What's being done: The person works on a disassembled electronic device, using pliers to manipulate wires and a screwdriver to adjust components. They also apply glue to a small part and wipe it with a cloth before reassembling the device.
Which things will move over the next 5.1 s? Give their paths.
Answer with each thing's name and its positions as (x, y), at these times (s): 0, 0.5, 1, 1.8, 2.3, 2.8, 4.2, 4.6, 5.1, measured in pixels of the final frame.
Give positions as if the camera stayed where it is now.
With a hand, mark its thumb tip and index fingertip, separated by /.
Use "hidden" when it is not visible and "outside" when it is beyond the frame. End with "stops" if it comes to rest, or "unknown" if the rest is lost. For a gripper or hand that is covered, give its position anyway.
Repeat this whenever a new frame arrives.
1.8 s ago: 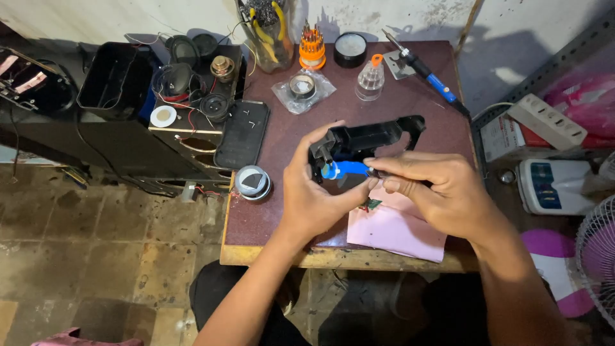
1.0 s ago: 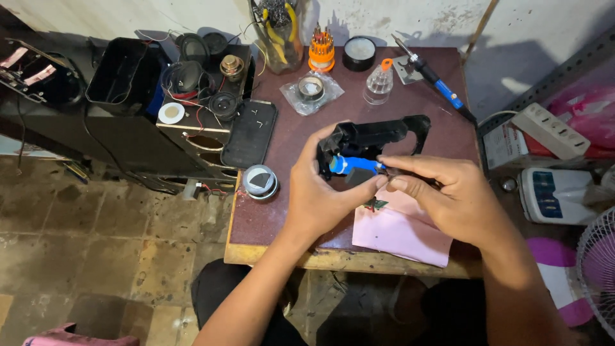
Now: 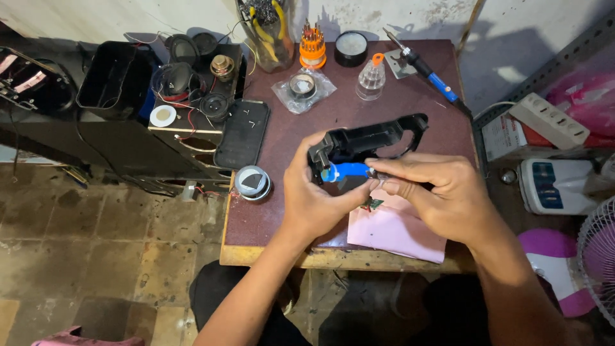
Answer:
black plastic frame with blue battery: (364, 149) (365, 150) (352, 142) (340, 137) (345, 138) (331, 140) (359, 161) (357, 156) (361, 165)
yellow-handled pliers: (266, 28) (266, 28) (266, 28) (266, 28) (266, 28) (251, 19) (340, 50) (335, 95) (351, 117)
slim metal cutter knife: (387, 177) (389, 177) (406, 171) (415, 148) stops
left hand: (374, 180)/(340, 135) (375, 180)/(340, 134) (362, 170)/(321, 122) (353, 161)/(311, 118) (355, 165)/(321, 126) (349, 163)/(315, 124) (357, 194)/(329, 115) (351, 190)/(302, 98) (353, 203)/(326, 119)
right hand: (384, 184)/(371, 160) (383, 185)/(372, 163) (403, 183)/(388, 154) (425, 125)/(420, 114) (272, 2)/outside outside (394, 71)/(391, 68) (370, 117)/(370, 113) (373, 168)/(348, 125)

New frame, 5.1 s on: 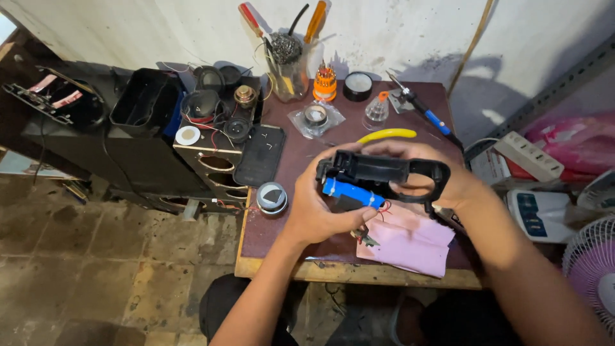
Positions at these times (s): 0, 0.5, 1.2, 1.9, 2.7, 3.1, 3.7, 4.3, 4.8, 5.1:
black plastic frame with blue battery: (380, 180) (369, 176) (367, 174) (371, 171) (377, 179) (373, 186) (391, 197) (392, 194) (397, 199) (378, 176)
yellow-handled pliers: (370, 140) (370, 132) (370, 132) (370, 132) (370, 132) (370, 132) (370, 132) (359, 154) (392, 161) (464, 115)
pink cloth: (405, 239) (392, 231) (557, 256) (427, 148) (417, 154) stops
thin black ring: hidden hidden (413, 238) (413, 238) (382, 247) (353, 214) (310, 166) stops
left hand: (372, 211)/(350, 141) (366, 203)/(349, 142) (365, 201)/(346, 141) (372, 200)/(352, 141) (372, 209)/(355, 145) (365, 218)/(352, 149) (389, 229)/(380, 159) (387, 224)/(380, 163) (393, 230)/(384, 159) (377, 205)/(357, 159)
right hand: (384, 186)/(361, 149) (396, 273)/(405, 248) (554, 224)/(585, 253) (446, 173)/(427, 174) (392, 262)/(402, 260) (346, 195)/(344, 188) (422, 116)/(399, 121) (379, 167)/(357, 168) (393, 169)/(374, 163) (457, 128)/(437, 122)

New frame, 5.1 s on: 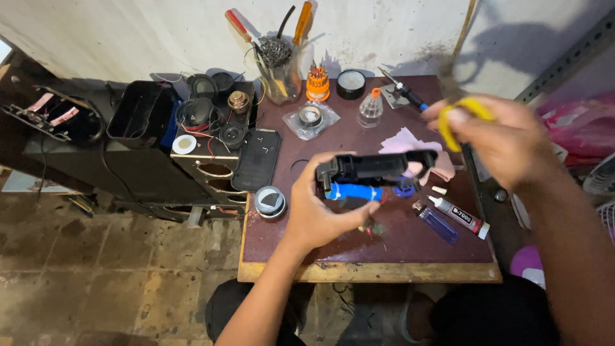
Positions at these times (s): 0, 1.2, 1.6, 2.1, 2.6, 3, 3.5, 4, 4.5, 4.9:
black plastic frame with blue battery: (373, 175) (345, 160) (344, 161) (350, 162) (364, 163) (369, 166) (369, 166) (365, 161) (364, 161) (368, 165)
yellow-handled pliers: (455, 108) (394, 187) (390, 190) (390, 194) (411, 197) (415, 200) (415, 204) (410, 204) (414, 201) (419, 205)
left hand: (373, 204)/(350, 159) (358, 173)/(325, 147) (354, 174)/(325, 147) (358, 179)/(337, 150) (370, 185)/(348, 154) (374, 191)/(352, 156) (376, 192)/(345, 157) (374, 187)/(340, 158) (372, 188)/(342, 157) (374, 192)/(346, 158)
right hand: (450, 121)/(430, 116) (401, 198)/(395, 170) (393, 198)/(391, 169) (399, 201)/(394, 188) (405, 202)/(400, 202) (406, 210)/(417, 228) (401, 213)/(416, 237) (399, 209)/(410, 233) (407, 214)/(400, 212) (414, 214)/(407, 199)

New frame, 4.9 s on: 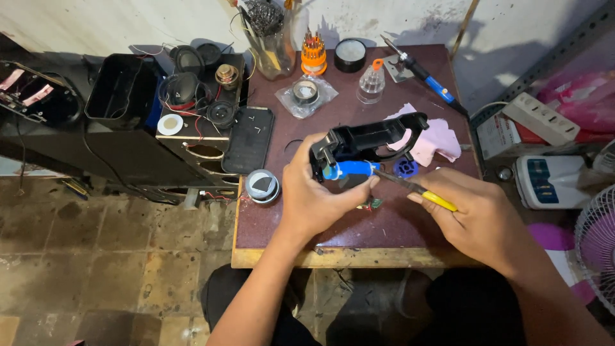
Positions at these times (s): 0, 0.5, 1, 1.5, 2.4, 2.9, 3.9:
black plastic frame with blue battery: (366, 147) (370, 151) (373, 152) (370, 147) (319, 122) (303, 116) (304, 115)
yellow-handled pliers: (421, 192) (425, 193) (424, 200) (411, 201) (374, 211) (384, 212) (384, 212)
pink cloth: (430, 138) (430, 138) (430, 138) (430, 138) (430, 138) (430, 138) (458, 93)
left hand: (372, 177)/(341, 140) (376, 182)/(347, 142) (379, 181)/(347, 144) (378, 180)/(344, 146) (335, 152)/(290, 131) (323, 150)/(269, 127) (321, 146)/(270, 123)
right hand: (415, 200)/(408, 184) (423, 193)/(423, 185) (408, 202)/(424, 217) (398, 208)/(413, 233) (374, 220)/(380, 209) (422, 164)/(422, 169) (480, 90)/(465, 72)

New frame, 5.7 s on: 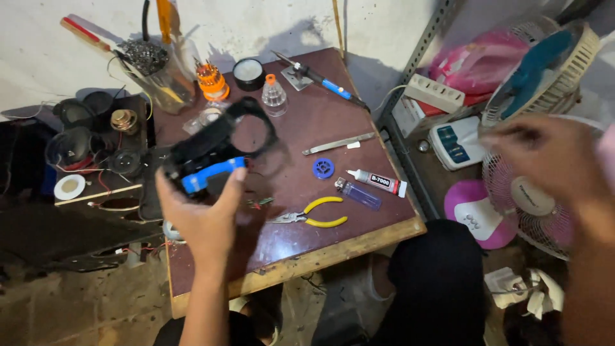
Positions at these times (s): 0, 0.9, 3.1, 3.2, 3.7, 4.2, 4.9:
black plastic frame with blue battery: (217, 150) (272, 168) (268, 173) stops
pink cloth: (607, 152) (574, 174) (372, 171) (327, 191) (314, 187) (360, 148) (367, 154)
B-7000 glue tube: (379, 182) (364, 178) (297, 194) (297, 198) (297, 203) (307, 197) (301, 194)
left hand: (239, 168)/(184, 150) (281, 183)/(240, 175) (284, 197)/(309, 192) (289, 199)/(310, 199) (292, 199)/(311, 216) (288, 201)/(314, 199) (283, 197)/(308, 191)
right hand: (488, 142)/(495, 135) (363, 174)/(361, 159) (390, 167)/(391, 166) (338, 185)/(334, 175) (330, 171)/(329, 173) (378, 134)/(380, 136) (357, 155)/(354, 145)

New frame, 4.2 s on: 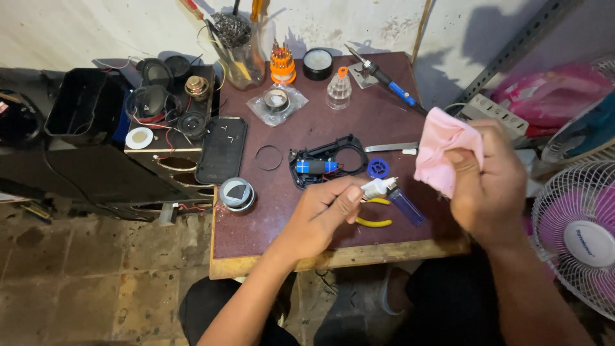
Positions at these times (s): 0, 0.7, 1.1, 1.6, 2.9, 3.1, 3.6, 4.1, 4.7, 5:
pink cloth: (445, 151) (432, 161) (425, 162) (433, 198) (405, 199) stops
small white glue cap: (409, 151) (409, 151) (406, 158) (430, 163) (414, 168) stops
left hand: (357, 189)/(380, 193) (353, 184)/(375, 184) (355, 187)/(374, 182) (356, 194)/(376, 188) (373, 192)/(386, 177) stops
right hand: (460, 141)/(458, 144) (415, 161)/(415, 150) (410, 163)/(411, 155) (428, 179)/(417, 161) (410, 177)/(406, 168) stops

